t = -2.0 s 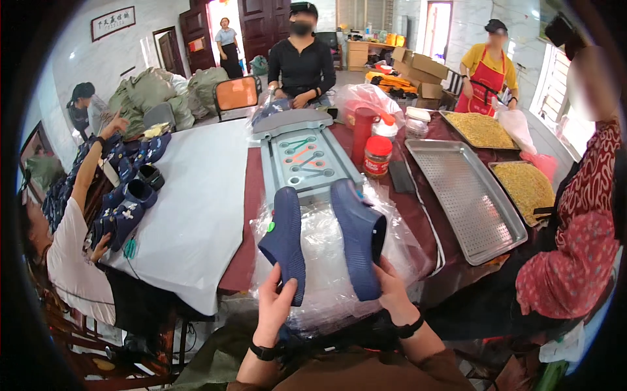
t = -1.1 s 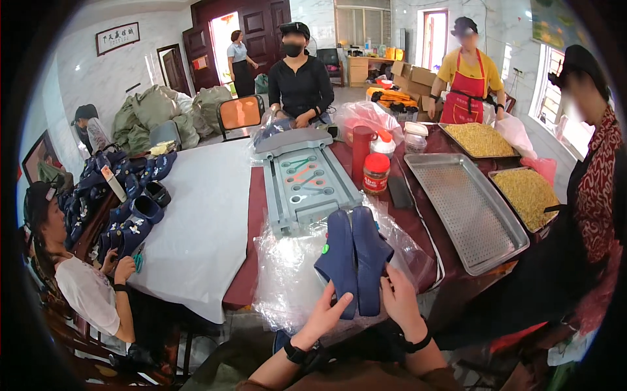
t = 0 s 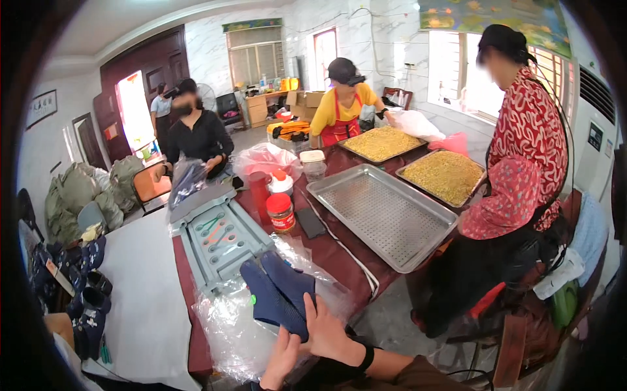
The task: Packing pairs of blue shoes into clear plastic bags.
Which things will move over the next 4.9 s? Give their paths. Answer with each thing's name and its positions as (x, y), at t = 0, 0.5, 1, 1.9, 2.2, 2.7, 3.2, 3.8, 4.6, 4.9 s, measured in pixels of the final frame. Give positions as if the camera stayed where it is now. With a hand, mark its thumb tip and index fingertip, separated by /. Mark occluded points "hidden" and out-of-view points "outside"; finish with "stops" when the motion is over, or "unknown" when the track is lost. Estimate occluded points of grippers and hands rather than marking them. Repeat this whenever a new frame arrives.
navy clog with green charm: (269, 300) (269, 300) (276, 294) (355, 257) (358, 257) (357, 257) (320, 281) (306, 355) (302, 321) (303, 313)
navy clog with blue and pink charms: (293, 282) (292, 280) (296, 272) hidden hidden hidden hidden (295, 317) (316, 290) (318, 286)
clear plastic bag: hidden hidden hidden (265, 312) (255, 310) (225, 255) (240, 303) (249, 285) (238, 297) (237, 292)
left hand: (293, 332)/(291, 319) (317, 349)/(294, 326) (318, 344)/(295, 318) (314, 331)/(317, 315) (277, 335)/(288, 322) (233, 321)/(239, 288) (267, 344)/(268, 307) (261, 325)/(258, 314) (234, 319)/(236, 296) (229, 324)/(236, 300)
right hand: (294, 343)/(309, 295) (299, 334)/(314, 290) (310, 318)/(311, 279) (386, 295)/(376, 277) (393, 295)/(379, 284) (392, 303)/(381, 277) (374, 321)/(362, 278) (364, 347)/(333, 319) (356, 332)/(344, 298) (353, 327)/(345, 292)

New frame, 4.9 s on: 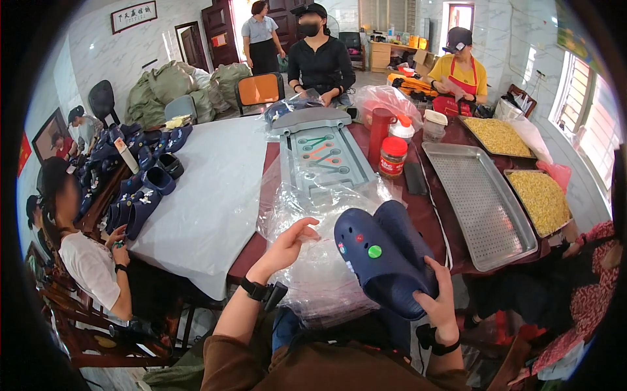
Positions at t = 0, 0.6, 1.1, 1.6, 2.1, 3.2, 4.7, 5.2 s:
navy clog with green charm: (378, 262) (363, 281) (362, 279) (364, 265) (344, 289) (350, 275) (314, 258) (319, 262)
navy clog with blue and pink charms: (406, 241) (392, 246) (391, 244) (394, 238) (372, 255) (382, 240) (350, 248) (348, 237)
clear plastic bag: (318, 215) (317, 213) (321, 186) (315, 193) (318, 192) (316, 178) (327, 205) (324, 202)
left hand: (297, 244)/(317, 222) (316, 223)/(318, 226) (316, 233)/(331, 222) (319, 234)/(333, 217) (328, 231)/(341, 214) (337, 254)/(357, 240) (298, 230)/(282, 228) (308, 278)/(287, 236)
right hand: (415, 297)/(427, 259) (404, 310)/(413, 268) (407, 303)/(415, 266) (400, 295)/(416, 261) (384, 311)/(392, 272) (378, 304)/(398, 269) (339, 315)/(358, 260) (366, 285)/(368, 250)

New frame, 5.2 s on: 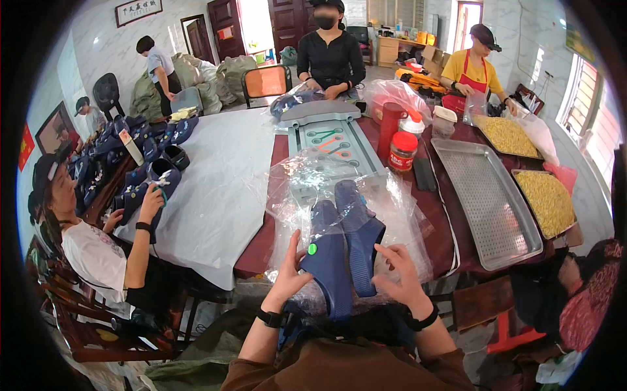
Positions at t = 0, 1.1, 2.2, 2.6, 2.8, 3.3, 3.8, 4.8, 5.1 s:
navy clog with blue and pink charms: (360, 233) (361, 246) stops
clear plastic bag: (333, 194) (333, 194) (336, 191) (336, 191) (336, 190) (340, 189) (339, 195) (340, 204) (334, 209)
left hand: (317, 272)/(296, 230) (308, 244)/(302, 218) (310, 246)/(301, 222) (310, 247)/(298, 217) (306, 245)/(299, 217) (317, 247)/(303, 214) (313, 249)/(295, 219) (298, 244)/(290, 248) (298, 249)/(291, 249)
right hand: (375, 281)/(378, 246) (382, 243)/(384, 226) (344, 231)/(337, 226) (334, 226)/(334, 221) (325, 227)/(330, 222) (324, 230)/(322, 225) (358, 271)/(360, 243) (376, 248)/(386, 243) (385, 255)/(387, 238)

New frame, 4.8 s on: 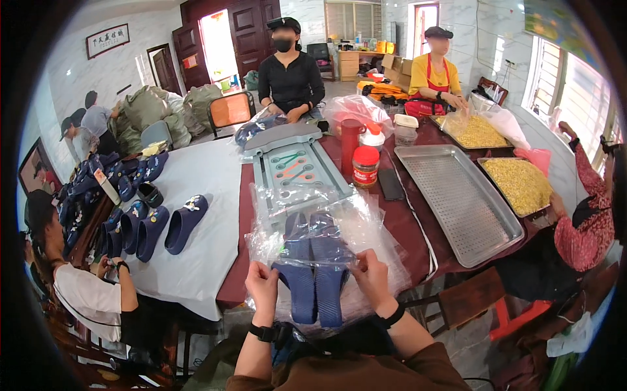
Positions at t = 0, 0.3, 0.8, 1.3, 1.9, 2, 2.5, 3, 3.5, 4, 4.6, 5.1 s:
navy clog with green charm: (297, 264) (297, 264) (297, 264) (289, 281) (287, 253) (286, 253) (278, 248) (274, 250) (274, 250) (274, 250) (274, 250) (287, 247)
navy clog with blue and pink charms: (330, 264) (330, 264) (330, 264) (328, 281) (326, 269) (326, 269) (322, 237) (323, 237) (329, 238) (324, 237) (319, 247) (329, 240)
clear plastic bag: (306, 227) (301, 232) (304, 246) (304, 246) (307, 234) (307, 233) (308, 235) (308, 237) (310, 243) (306, 244) (303, 253) (312, 247)
left hand: (273, 269)/(265, 274) (274, 274)/(268, 275) (279, 298)/(245, 270) (322, 341)/(286, 286) (308, 309)/(281, 274) (329, 334)/(306, 286) (325, 291)/(284, 256) (280, 278)/(260, 258) (282, 292)/(282, 278) (287, 278)/(269, 274) (316, 330)/(280, 286) (306, 296)/(289, 270)
right hand: (348, 263)/(357, 257) (358, 269)/(357, 252) (352, 327)/(365, 263) (352, 348)/(353, 284) (353, 270)/(349, 254) (354, 268)/(349, 254) (339, 295)/(337, 276) (312, 309)/(317, 266) (323, 283)/(342, 267) (313, 288)/(331, 272) (322, 303)/(326, 268) (338, 296)/(353, 267)

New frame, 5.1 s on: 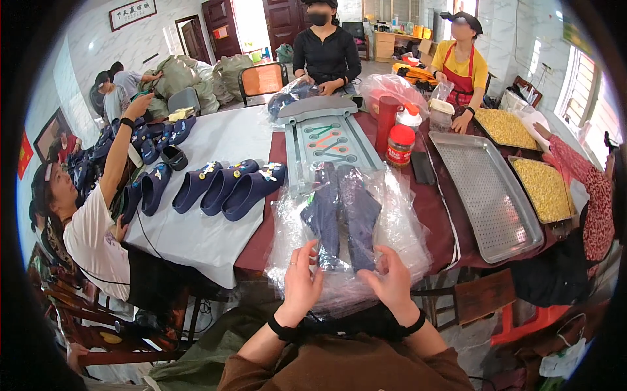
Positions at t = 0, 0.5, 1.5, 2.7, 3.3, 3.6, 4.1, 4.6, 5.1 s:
left hand: (327, 271)/(314, 242) (327, 265)/(320, 244) (295, 274)/(291, 257) (289, 278)/(287, 255) (299, 280)/(296, 262) (296, 284)/(304, 269) (307, 288)/(314, 276) (303, 281)/(310, 274) (305, 276)/(307, 265)
right hand: (361, 274)/(379, 246) (349, 268)/(364, 242) (400, 270)/(402, 255) (400, 274)/(402, 253) (402, 280)/(391, 271) (400, 282)/(391, 273) (389, 283)/(388, 279) (390, 279)/(390, 275) (368, 286)/(373, 267)

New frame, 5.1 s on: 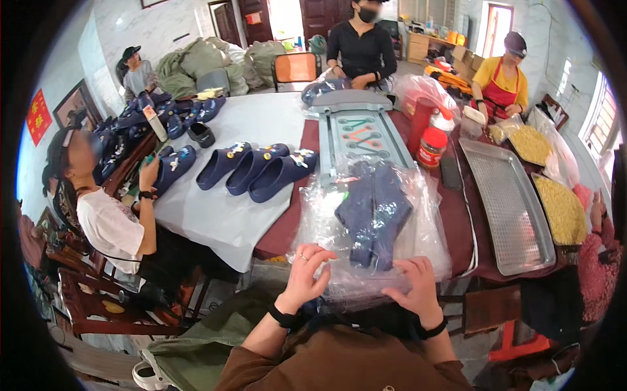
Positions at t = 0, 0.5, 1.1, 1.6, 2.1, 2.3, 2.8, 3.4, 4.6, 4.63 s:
navy clog with blue and pink charms: (391, 212) (391, 212) (391, 212) (391, 212) (392, 213) (388, 210) (377, 202) (360, 208) (360, 216) (360, 216)
clear plastic bag: (370, 219) (374, 220) (375, 220) (374, 219) (374, 215) (374, 211) (378, 204) (362, 208) (361, 217) (360, 217)
left hand: (329, 267)/(333, 256) (339, 281)/(345, 274) (345, 268)/(345, 265) (346, 254)/(331, 245) (356, 251)/(350, 239) (377, 261)/(339, 230) (368, 257)/(345, 240) (343, 252)/(321, 230) (342, 259)/(328, 229) (342, 259)/(329, 229)
right hand: (389, 284)/(397, 265) (381, 299)/(376, 269) (391, 272)/(390, 268) (387, 267)/(397, 255) (381, 270)/(387, 259) (376, 272)/(382, 259) (364, 284)/(361, 266) (368, 288)/(370, 274) (395, 258)/(401, 237) (395, 256)/(401, 233)

